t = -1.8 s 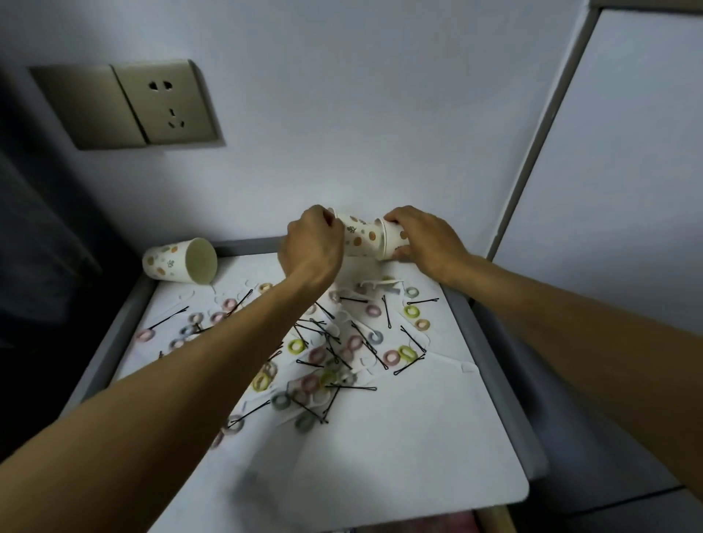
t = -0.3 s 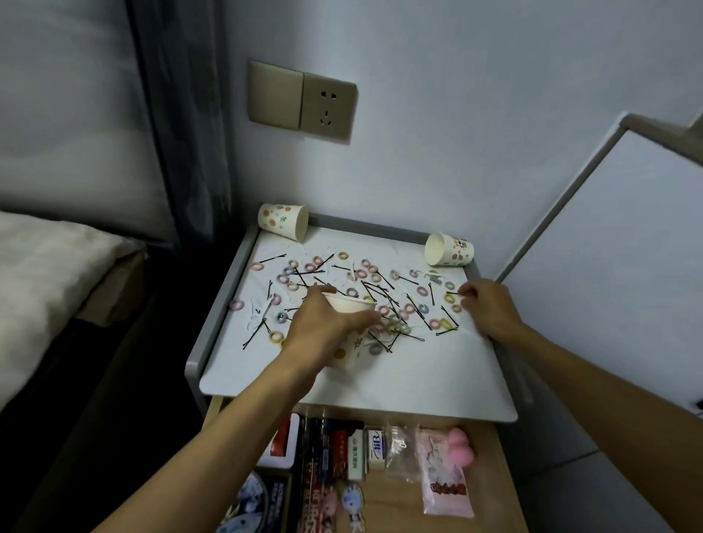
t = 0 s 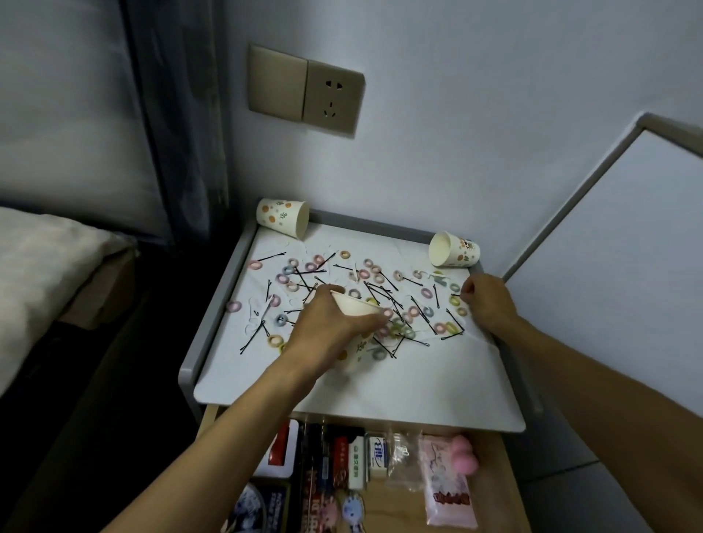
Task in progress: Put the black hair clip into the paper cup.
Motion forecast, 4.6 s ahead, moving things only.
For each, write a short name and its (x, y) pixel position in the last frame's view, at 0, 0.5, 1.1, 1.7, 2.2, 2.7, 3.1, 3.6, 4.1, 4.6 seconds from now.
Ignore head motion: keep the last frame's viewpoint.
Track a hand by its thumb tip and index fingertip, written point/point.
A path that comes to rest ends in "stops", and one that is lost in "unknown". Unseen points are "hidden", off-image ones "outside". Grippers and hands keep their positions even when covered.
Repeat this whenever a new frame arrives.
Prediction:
patterned paper cup: (354, 322) (349, 319) (354, 316) (344, 312) (354, 313) (366, 319) (364, 314) (365, 311) (362, 309) (359, 306)
black hair clip: (458, 295) (447, 310) hidden hidden hidden hidden hidden hidden hidden hidden
black hair clip: (436, 296) (436, 296) (436, 296) (434, 289) (409, 279) hidden hidden hidden hidden hidden
left hand: (389, 315)/(354, 295) (379, 313)/(346, 291) (388, 308)/(353, 287) (375, 305)/(341, 285) (384, 329)/(348, 284) (384, 346)/(367, 295) (386, 340)/(365, 292) (390, 338)/(367, 289) (388, 332)/(362, 282) (386, 327)/(357, 280)
right hand: (468, 295)/(464, 296) (451, 308)/(451, 310) (452, 310)/(459, 315) (442, 290)/(452, 285) (419, 281)/(409, 280) (430, 311)/(427, 307) (450, 336)/(449, 334) (462, 333)/(454, 341) (448, 311)/(442, 308) (423, 309)/(423, 304)

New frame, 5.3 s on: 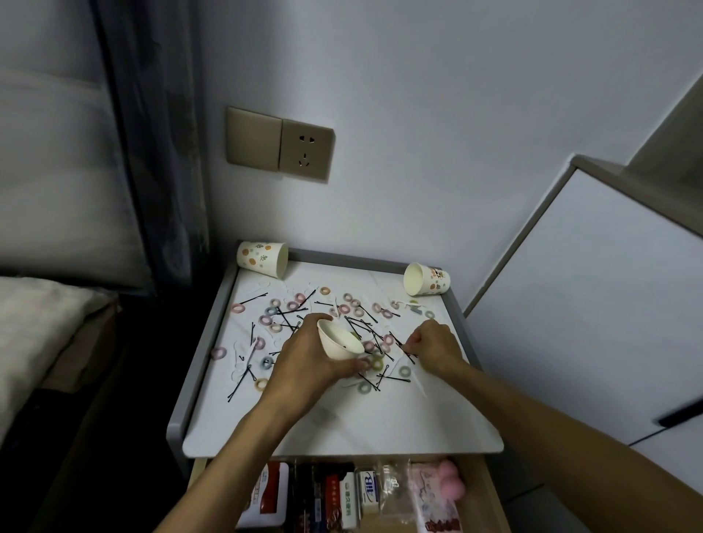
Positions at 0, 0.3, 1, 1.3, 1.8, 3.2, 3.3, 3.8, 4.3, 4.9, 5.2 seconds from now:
patterned paper cup: (339, 345) (340, 344) (336, 344) (334, 343) (325, 337) (313, 326) stops
black hair clip: (404, 349) (402, 343) (402, 328) (362, 320) hidden hidden hidden hidden hidden hidden hidden
left hand: (367, 364)/(337, 322) (368, 363)/(338, 322) (361, 365)/(333, 321) (358, 366)/(334, 322) (349, 357)/(324, 314) (336, 346)/(307, 301) stops
right hand: (407, 346)/(413, 345) (409, 350)/(409, 347) (413, 327)/(408, 325) (371, 324)/(369, 325) (386, 299)/(381, 297) (373, 311)/(375, 309) (368, 313)/(370, 312) (370, 315)/(380, 312) (377, 314)/(377, 312) (388, 311)/(383, 308) (376, 324)/(376, 330)

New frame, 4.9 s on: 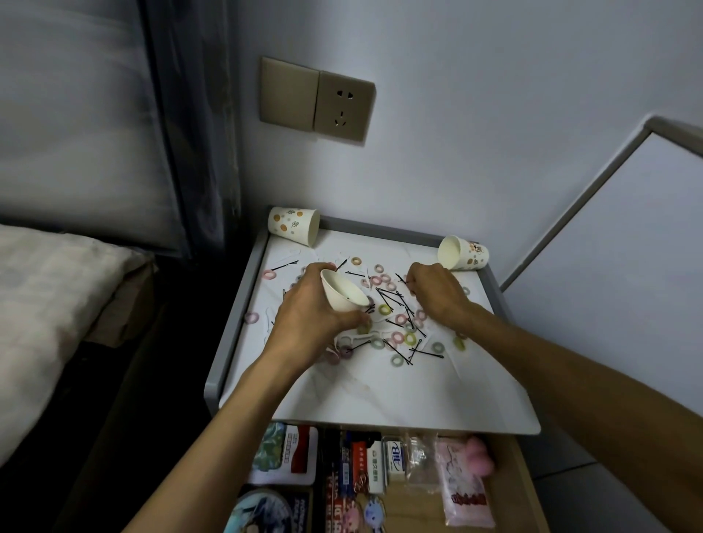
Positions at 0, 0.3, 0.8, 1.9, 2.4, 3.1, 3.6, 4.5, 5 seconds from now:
patterned paper cup: (344, 295) (348, 295) (346, 294) (345, 295) (345, 296) (356, 304) stops
left hand: (370, 317)/(338, 271) (372, 316)/(341, 271) (372, 316)/(341, 271) (370, 319)/(340, 270) (369, 320)/(340, 271) (384, 325)/(356, 281) (374, 326)/(349, 279) (382, 323)/(354, 274) (380, 323)/(353, 277)
right hand: (423, 285)/(416, 282) (409, 297)/(409, 304) (412, 296)/(412, 302) (386, 299)/(403, 299) (409, 300)/(397, 292) (366, 289)/(358, 286) (408, 311)/(420, 307) (421, 327)/(420, 321) (424, 317)/(427, 320)

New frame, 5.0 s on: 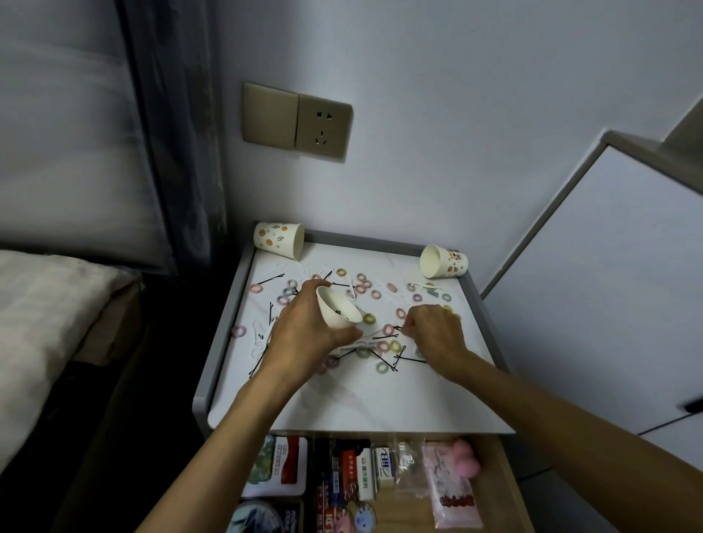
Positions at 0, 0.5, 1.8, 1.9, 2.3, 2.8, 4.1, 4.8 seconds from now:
patterned paper cup: (337, 311) (336, 310) (337, 309) (338, 310) (337, 312) (342, 317) (331, 309) (319, 303)
black hair clip: (412, 359) (412, 359) (412, 359) (412, 359) (412, 359) (412, 359) (374, 352) (325, 279)
left hand: (363, 330)/(335, 287) (362, 331)/(334, 288) (362, 330)/(334, 288) (363, 330)/(335, 287) (363, 331)/(335, 293) (366, 340)/(340, 294) (355, 327)/(325, 283) (341, 326)/(316, 279)
right hand: (407, 324)/(411, 327) (410, 323)/(409, 323) (387, 329)/(385, 325) (392, 330)/(387, 328) (379, 295)/(371, 293) (399, 347)/(395, 327) (380, 355)/(382, 357) (331, 284)/(324, 279)

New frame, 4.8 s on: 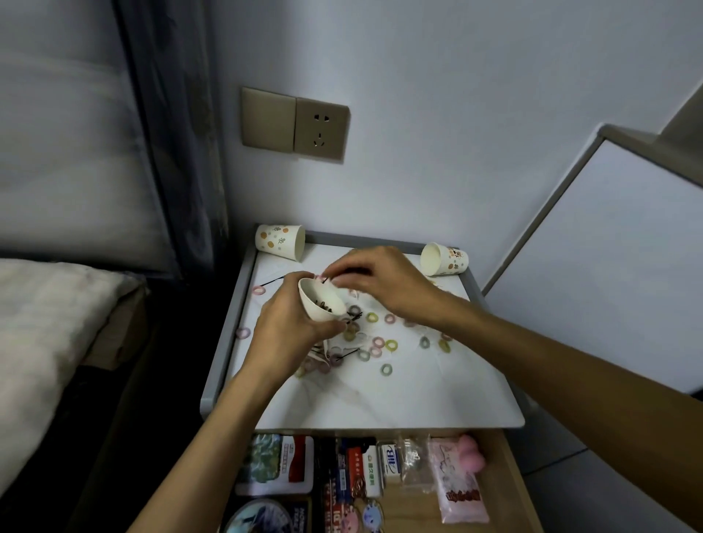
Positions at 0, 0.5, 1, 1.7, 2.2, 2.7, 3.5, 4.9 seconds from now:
patterned paper cup: (322, 303) (288, 292) (286, 289) (293, 289) (304, 290) (308, 296) (316, 298) (275, 280)
left hand: (344, 326)/(318, 279) (315, 310)/(282, 268) (315, 307)/(280, 266) (321, 307)/(288, 268) (330, 309)/(298, 268) (335, 316)/(301, 274) (340, 316)/(310, 275) (303, 300)/(270, 258)
right hand: (334, 284)/(326, 279) (354, 358)/(354, 356) (362, 313)/(356, 305) (369, 308)/(367, 308) (397, 308)/(390, 300) (388, 319)/(382, 317) (402, 302)/(397, 303) (347, 286)/(358, 289)

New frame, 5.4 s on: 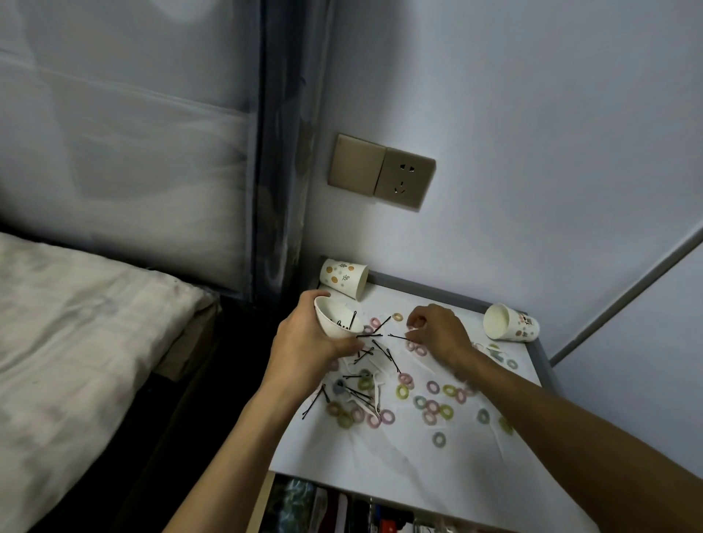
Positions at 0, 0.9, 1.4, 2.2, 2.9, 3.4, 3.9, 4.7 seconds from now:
patterned paper cup: (337, 320) (326, 316) (326, 315) (325, 315) (345, 332) (338, 329) stops
left hand: (361, 348)/(336, 301) (353, 340)/(323, 296) (352, 337)/(322, 293) (353, 335)/(321, 293) (370, 359)/(344, 310) (360, 362)/(337, 309) (358, 351)/(331, 304) (359, 352)/(334, 307)
right hand: (406, 336)/(410, 329) (387, 321)/(387, 322) (400, 324)/(398, 324) (368, 337)/(372, 340) (401, 311)/(394, 311) (390, 341)/(392, 338) (385, 359)/(394, 360) (393, 359)/(398, 362)

